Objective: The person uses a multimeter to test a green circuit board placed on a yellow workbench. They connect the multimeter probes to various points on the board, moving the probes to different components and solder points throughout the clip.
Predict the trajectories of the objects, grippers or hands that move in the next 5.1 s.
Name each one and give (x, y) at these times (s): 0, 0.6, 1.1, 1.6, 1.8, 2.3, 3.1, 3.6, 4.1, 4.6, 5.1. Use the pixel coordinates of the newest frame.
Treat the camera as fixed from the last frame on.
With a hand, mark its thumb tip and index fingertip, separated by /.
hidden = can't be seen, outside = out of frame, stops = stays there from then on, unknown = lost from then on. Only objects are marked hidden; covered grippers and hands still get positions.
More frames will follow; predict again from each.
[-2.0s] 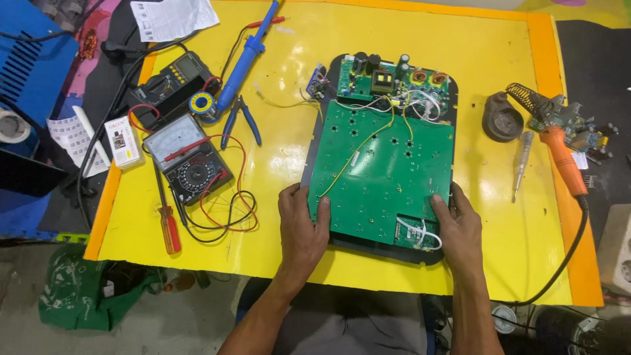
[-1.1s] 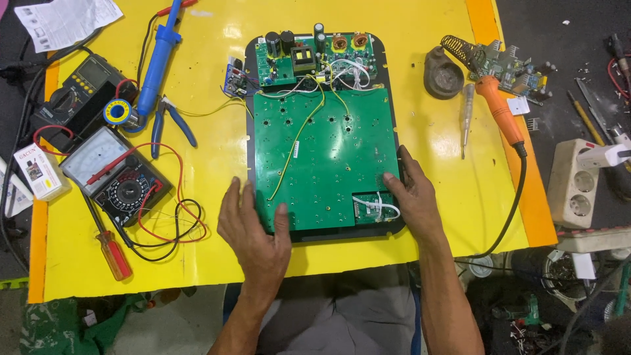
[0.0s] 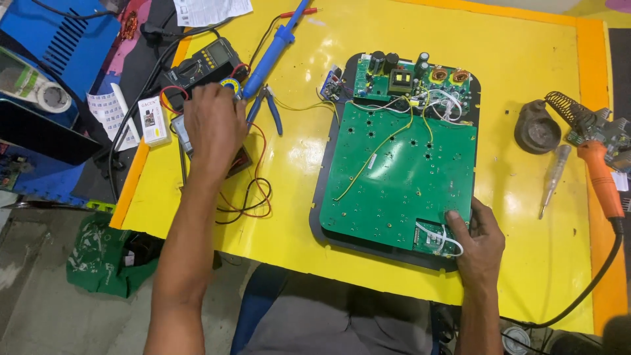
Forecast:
black analog multimeter: (235, 160) (210, 133) (221, 140) (306, 111) (384, 34) outside outside (227, 52) (259, 117) (276, 150) (280, 141)
red test probe: (215, 131) (215, 131) (233, 142) (284, 194) (262, 183) (265, 136) hidden hidden (390, 138) (480, 241) (486, 263)
black test probe: (208, 181) (208, 181) (208, 181) (208, 181) (208, 181) (208, 181) (290, 151) (292, 118) (379, 124) (480, 224) (489, 250)
left hand: (241, 103)/(233, 94) (249, 144)/(189, 125) (263, 165)/(219, 126) (298, 167)/(286, 147) (281, 176)/(273, 150) (207, 132)/(197, 91) outside unknown
right hand: (449, 213)/(462, 196) (489, 214)/(486, 208) (392, 199)/(387, 193) (309, 114)/(319, 106) (399, 69)/(421, 33) unknown

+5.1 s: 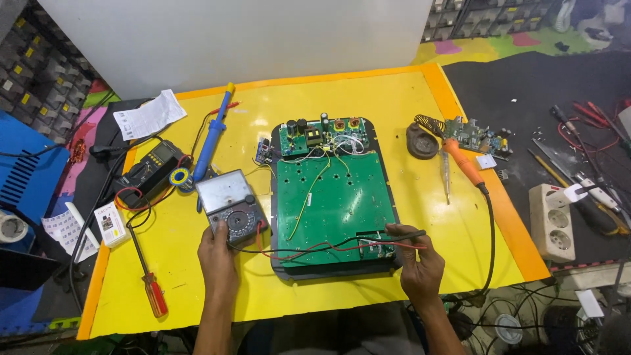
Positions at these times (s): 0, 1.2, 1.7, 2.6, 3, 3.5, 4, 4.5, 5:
black analog multimeter: (231, 207) (305, 220) stops
red test probe: (404, 246) (425, 282) (424, 276) (446, 278) (412, 219) (403, 221) (402, 222) (397, 225) (396, 226)
black test probe: (406, 237) (414, 263) (373, 276) (288, 304) (367, 247) (368, 242) stops
left hand: (222, 223)/(227, 216) (307, 233)/(292, 214) (343, 260)/(338, 244) (299, 286)/(300, 271) (373, 245)/(371, 232) (374, 240)/(374, 224) (378, 244)/(379, 228) (374, 244)/(377, 230) (372, 244)/(372, 229)
right hand: (404, 240)/(394, 229) (412, 260)/(406, 252) (415, 266)/(407, 252) (451, 287)/(438, 257) (402, 218)/(400, 208) (393, 218)/(392, 212) (390, 220)/(389, 212) (387, 221)/(386, 218) (386, 223)/(385, 220)

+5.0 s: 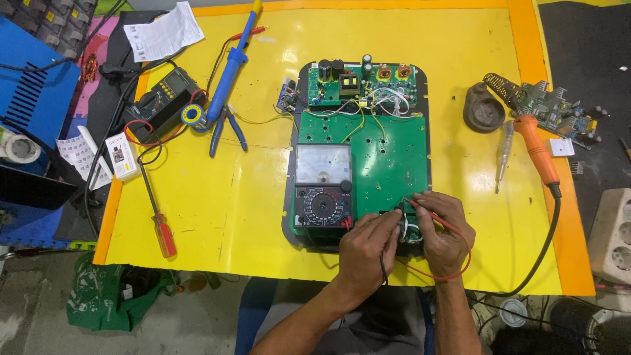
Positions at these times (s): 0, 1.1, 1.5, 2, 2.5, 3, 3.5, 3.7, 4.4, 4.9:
black test probe: (393, 225) (393, 224) (393, 225) (392, 224) (392, 226) (390, 225) (383, 244) stops
right hand: (418, 206)/(417, 202) (423, 205)/(423, 200) (420, 204)/(420, 199) (424, 205)/(423, 202) (422, 206)/(421, 201) (421, 205)/(421, 202) (432, 208)/(425, 205) (429, 208)/(424, 205) stops

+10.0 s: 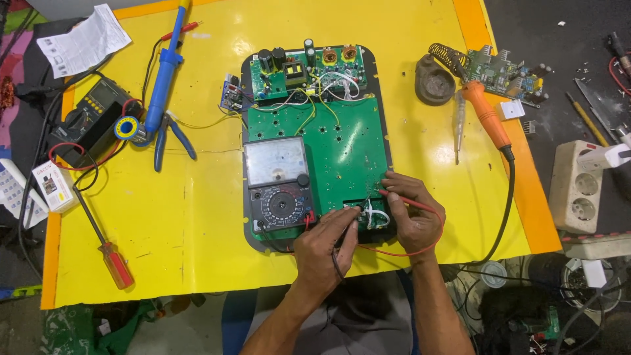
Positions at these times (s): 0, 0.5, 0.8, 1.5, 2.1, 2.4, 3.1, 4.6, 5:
red test probe: (398, 197) (412, 174) (402, 157) (394, 167) (384, 181) stops
black test probe: (343, 233) (357, 198) (362, 184) (332, 192) (347, 214) stops
left hand: (356, 225)/(358, 210) (361, 216)/(359, 194) (366, 195)/(366, 171) (338, 202)/(333, 179) (351, 225)/(349, 204) (349, 223)/(351, 203) stops
right hand: (393, 193)/(388, 190) (400, 170)/(398, 165) (389, 152)/(387, 148) (381, 161)/(380, 156) (371, 177)/(368, 174) stops

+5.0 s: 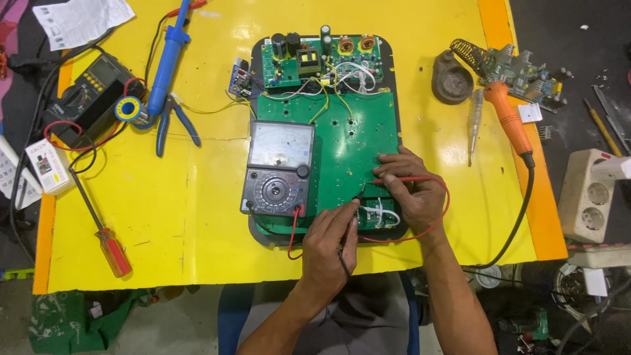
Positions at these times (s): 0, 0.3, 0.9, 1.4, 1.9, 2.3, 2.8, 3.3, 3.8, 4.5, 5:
red test probe: (396, 179) (397, 180) (396, 180) (395, 179) (400, 179) (398, 179) (396, 179) (396, 178) (377, 182) stops
black test probe: (351, 215) (352, 216) (351, 212) (350, 213) (348, 213) (349, 213) (349, 214) (349, 214) (338, 218) stops
left hand: (354, 222)/(358, 202) (354, 222)/(358, 203) (354, 222)/(357, 202) (354, 221)/(356, 203) (353, 219)/(355, 198) (354, 218)/(358, 199) (355, 218)/(359, 200) (355, 219)/(359, 199) (343, 231)/(340, 207) (341, 224)/(341, 204) (341, 225)/(342, 204)
right hand: (385, 174)/(379, 174) (385, 175)/(380, 173) (384, 174)/(378, 177) (384, 174)/(377, 177) (388, 173)/(381, 175) (385, 175)/(379, 175) (384, 174)/(375, 179) (384, 174)/(377, 178) (360, 186)/(359, 179) (356, 185)/(354, 179) (358, 187)/(354, 180)

